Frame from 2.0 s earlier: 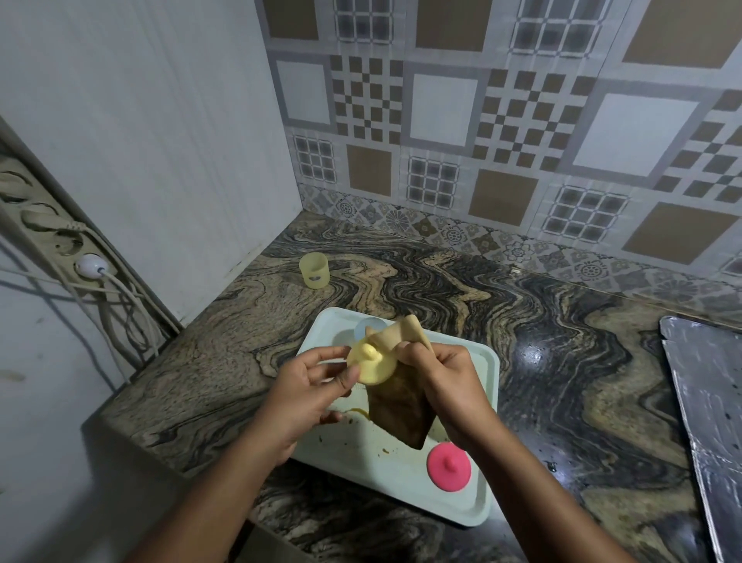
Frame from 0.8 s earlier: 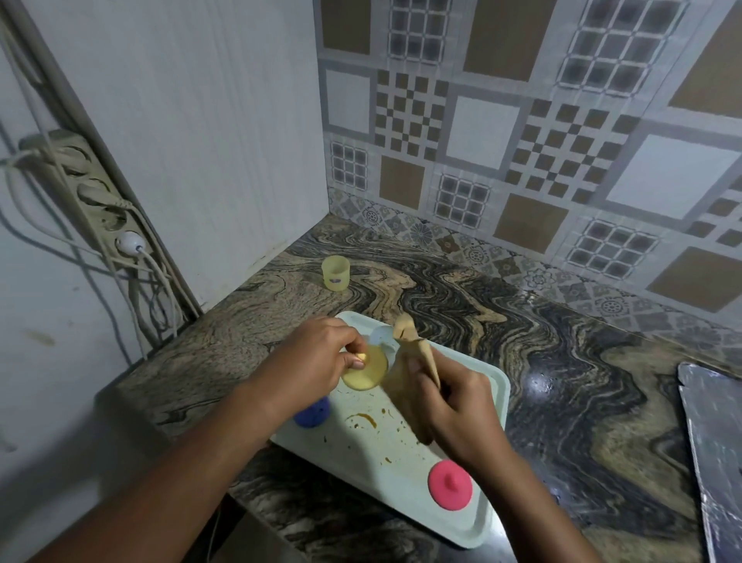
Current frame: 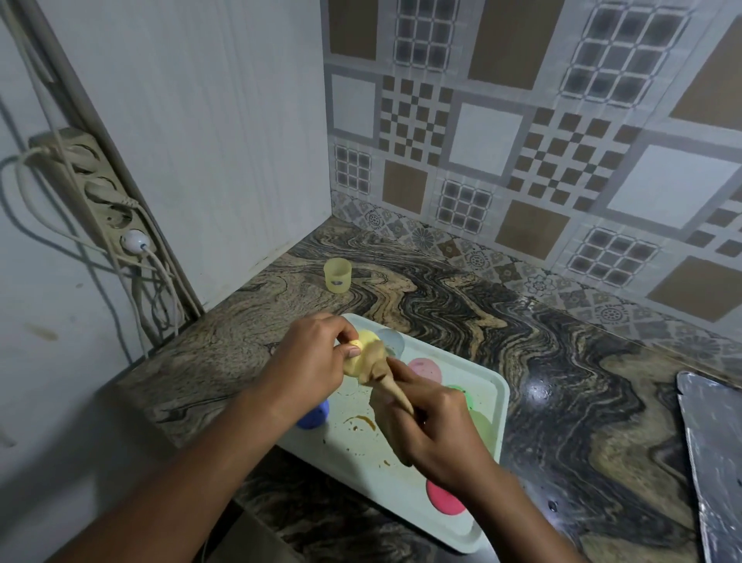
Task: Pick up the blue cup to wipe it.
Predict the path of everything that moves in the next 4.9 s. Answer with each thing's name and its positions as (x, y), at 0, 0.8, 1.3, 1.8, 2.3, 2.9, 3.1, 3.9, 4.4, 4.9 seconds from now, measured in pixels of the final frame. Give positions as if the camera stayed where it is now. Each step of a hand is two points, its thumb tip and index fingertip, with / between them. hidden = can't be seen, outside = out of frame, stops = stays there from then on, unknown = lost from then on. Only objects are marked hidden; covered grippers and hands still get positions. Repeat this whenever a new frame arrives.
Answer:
yellow lid: (361, 351) (371, 375) (355, 374) (335, 319) (342, 266) stops
tan wiping cloth: (385, 383) (410, 371) (409, 416) (370, 365) (352, 359) (361, 364) (362, 361) (365, 361) (372, 361) (370, 380)
left hand: (354, 346)/(356, 337) (348, 371)/(369, 364) (329, 370)/(351, 365) (326, 312)/(330, 302) (340, 261)/(339, 253) (341, 263)/(338, 255) (339, 263)/(337, 255) (343, 267)/(334, 253) (349, 262)/(335, 246) (337, 264)/(342, 254)
right hand: (392, 388)/(392, 417) (413, 344)/(407, 372) (408, 383)/(400, 402) (374, 323)/(362, 346) (361, 331)/(349, 352) (368, 339)/(353, 348) (370, 338)/(357, 353) (376, 331)/(365, 360) (380, 332)/(374, 360) (371, 356)/(373, 385)

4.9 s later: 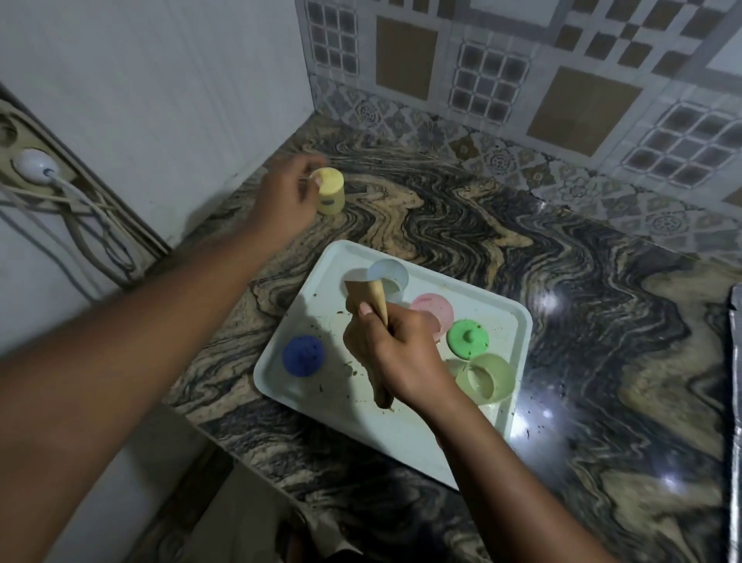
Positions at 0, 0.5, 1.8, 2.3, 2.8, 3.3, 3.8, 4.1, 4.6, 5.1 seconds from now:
tan wiping cloth: (364, 334) (394, 348) (434, 282) (335, 293) (411, 353) (375, 327) (397, 312) (385, 304) (387, 375) (368, 281)
light blue cup: (388, 279) (385, 283) (365, 334) (352, 329) (337, 330) (339, 321) (359, 304) (360, 312) (332, 274) (349, 307)
left hand: (317, 179)/(323, 164) (370, 299)/(382, 281) (339, 326)/(343, 335) (328, 314)/(345, 307) (312, 310)/(330, 313) (352, 364)/(338, 304) (377, 360)/(339, 272) (370, 349)/(352, 271) (331, 319)/(310, 250) (362, 343)/(339, 264)
right hand: (364, 304)/(368, 341) (389, 357)/(369, 348) (465, 236)/(437, 261) (363, 318)/(339, 262) (436, 308)/(411, 342) (373, 313)/(371, 350) (395, 290)/(377, 325) (393, 312)/(365, 257) (410, 360)/(380, 359) (376, 306)/(354, 256)

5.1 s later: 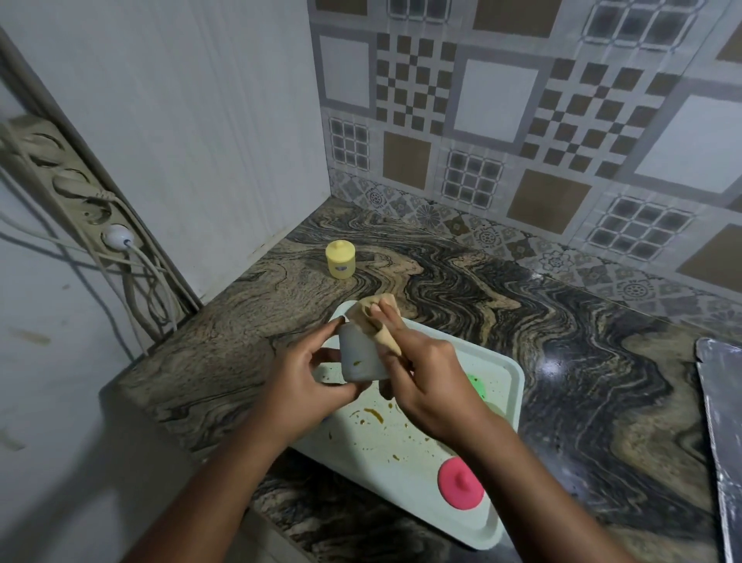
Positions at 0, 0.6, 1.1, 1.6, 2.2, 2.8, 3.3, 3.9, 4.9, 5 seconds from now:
tan wiping cloth: (378, 329) (416, 347) (367, 367) (405, 330) (377, 399) (382, 326) (391, 385) (373, 316) (371, 363) (386, 381)
light blue cup: (361, 353) (348, 339) (340, 327) (367, 352) (333, 332) (363, 351) (342, 332) stops
left hand: (372, 381)/(354, 316) (353, 375)/(334, 297) (345, 368)/(325, 304) (368, 384)/(350, 316) (347, 374)/(322, 316) (367, 387)/(352, 323) (349, 369)/(328, 315) (363, 359)/(338, 297) (348, 363)/(334, 301) (345, 368)/(336, 307)
right hand: (384, 348)/(367, 309) (436, 324)/(427, 354) (390, 401)/(362, 369) (401, 322)/(391, 345) (393, 413)/(363, 413) (391, 346)/(372, 304) (403, 392)/(372, 394) (389, 354)/(370, 315) (400, 385)/(366, 361) (410, 386)/(388, 405)

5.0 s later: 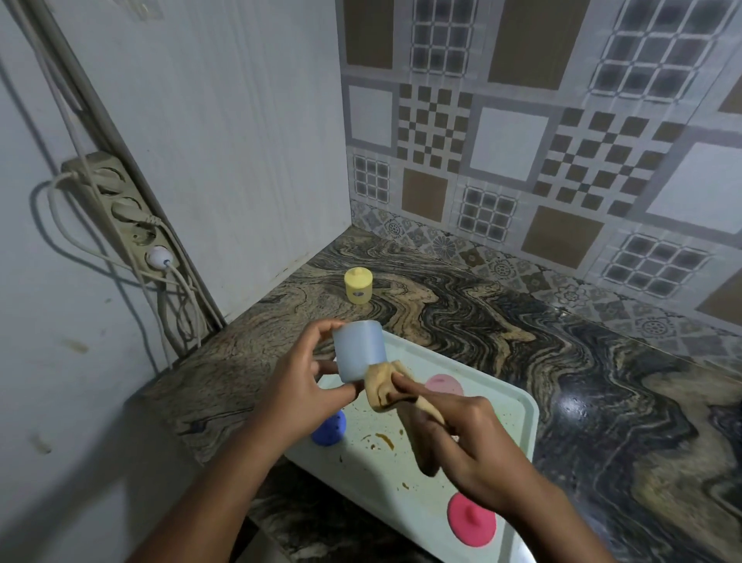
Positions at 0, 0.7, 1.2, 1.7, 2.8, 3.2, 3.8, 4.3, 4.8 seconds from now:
tan wiping cloth: (398, 403) (385, 344) (418, 342) (428, 411) (393, 388) (435, 347) (411, 408) (415, 338) (423, 399)
light blue cup: (359, 349) (364, 353) (382, 352) (360, 354) (361, 351) (380, 356) (357, 335) (381, 348) (361, 338)
left hand: (359, 389)/(353, 330) (369, 386)/(350, 324) (385, 385)/(362, 318) (365, 388)/(344, 331) (367, 384)/(352, 326) (380, 391)/(357, 320) (361, 372)/(345, 314) (391, 378)/(370, 312) (368, 370)/(351, 300)
right hand: (421, 409)/(399, 426) (402, 371)/(387, 365) (415, 331)/(422, 364) (427, 392)/(436, 429) (412, 407)/(395, 416) (446, 324)/(442, 359) (418, 399)/(406, 423) (408, 335)/(392, 350) (435, 378)/(431, 410)

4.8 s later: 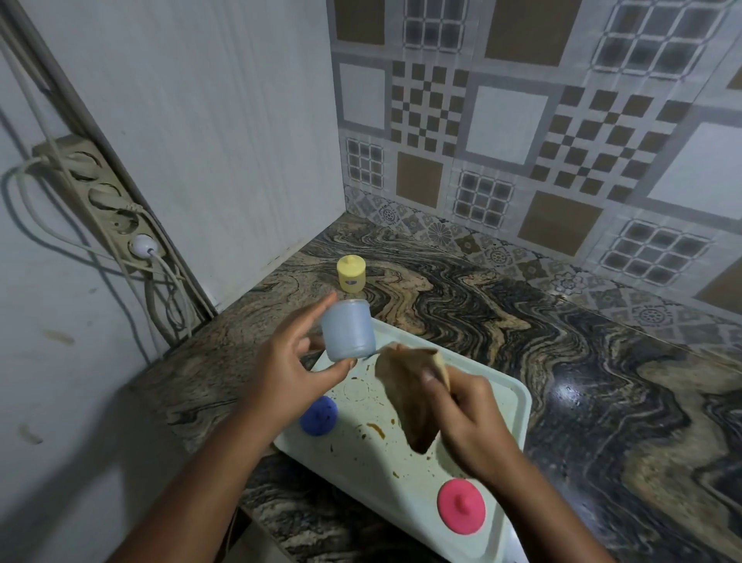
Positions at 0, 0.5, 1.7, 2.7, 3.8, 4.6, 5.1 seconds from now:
tan wiping cloth: (410, 391) (383, 327) (376, 376) (405, 404) (413, 339) (396, 328) (427, 370)
light blue cup: (348, 330) (356, 332) (346, 326) (342, 331) (374, 345) (373, 346) (348, 309)
left hand: (355, 362)/(337, 290) (363, 368)/(342, 304) (352, 362)/(328, 295) (351, 366)/(331, 301) (381, 378)/(356, 303) (379, 380)/(357, 315) (349, 349)/(326, 279)
right hand: (423, 370)/(418, 403) (397, 351)/(381, 320) (392, 400)/(368, 369) (409, 382)/(417, 421) (416, 312)/(416, 351) (404, 346)/(391, 343) (444, 353)/(440, 390)

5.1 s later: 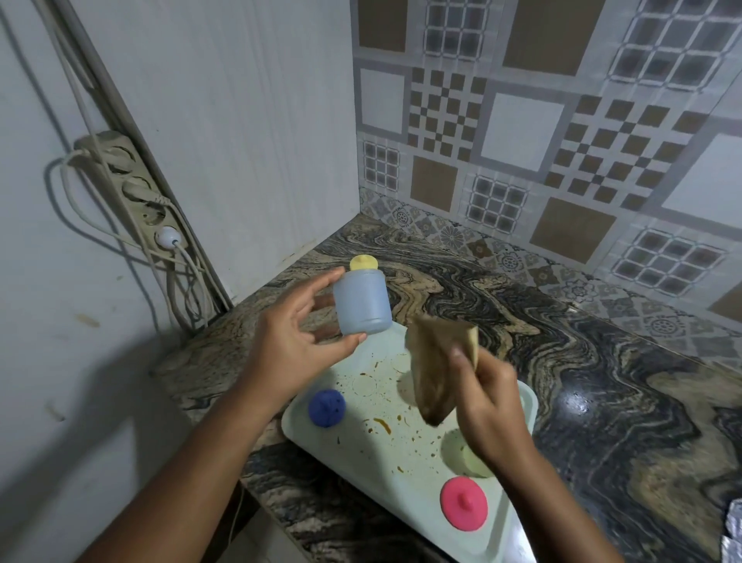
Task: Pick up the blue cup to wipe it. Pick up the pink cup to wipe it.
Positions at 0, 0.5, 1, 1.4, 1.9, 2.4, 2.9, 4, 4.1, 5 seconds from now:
tan wiping cloth: (436, 363) (375, 337) (393, 298) (418, 333) (385, 328) (400, 307) (425, 389) (421, 303) (421, 308) (394, 397)
light blue cup: (362, 302) (352, 286) (377, 322) (378, 320) (359, 317) (377, 326) (359, 331) (398, 276) (398, 283) (394, 288)
left hand: (361, 340)/(341, 272) (358, 329)/(329, 267) (372, 351)/(358, 285) (367, 356)/(353, 287) (370, 350)/(354, 283) (391, 357)/(342, 261) (365, 365)/(328, 275) (395, 309)/(392, 256) (392, 313)/(393, 265) (334, 398)/(334, 392)
right hand: (453, 348)/(448, 383) (400, 369)/(373, 339) (407, 328)/(384, 310) (424, 316)/(426, 353) (408, 363)/(388, 333) (403, 327)/(387, 316) (439, 330)/(440, 363) (423, 271)/(419, 289) (421, 284)/(418, 294) (394, 350)/(395, 382)

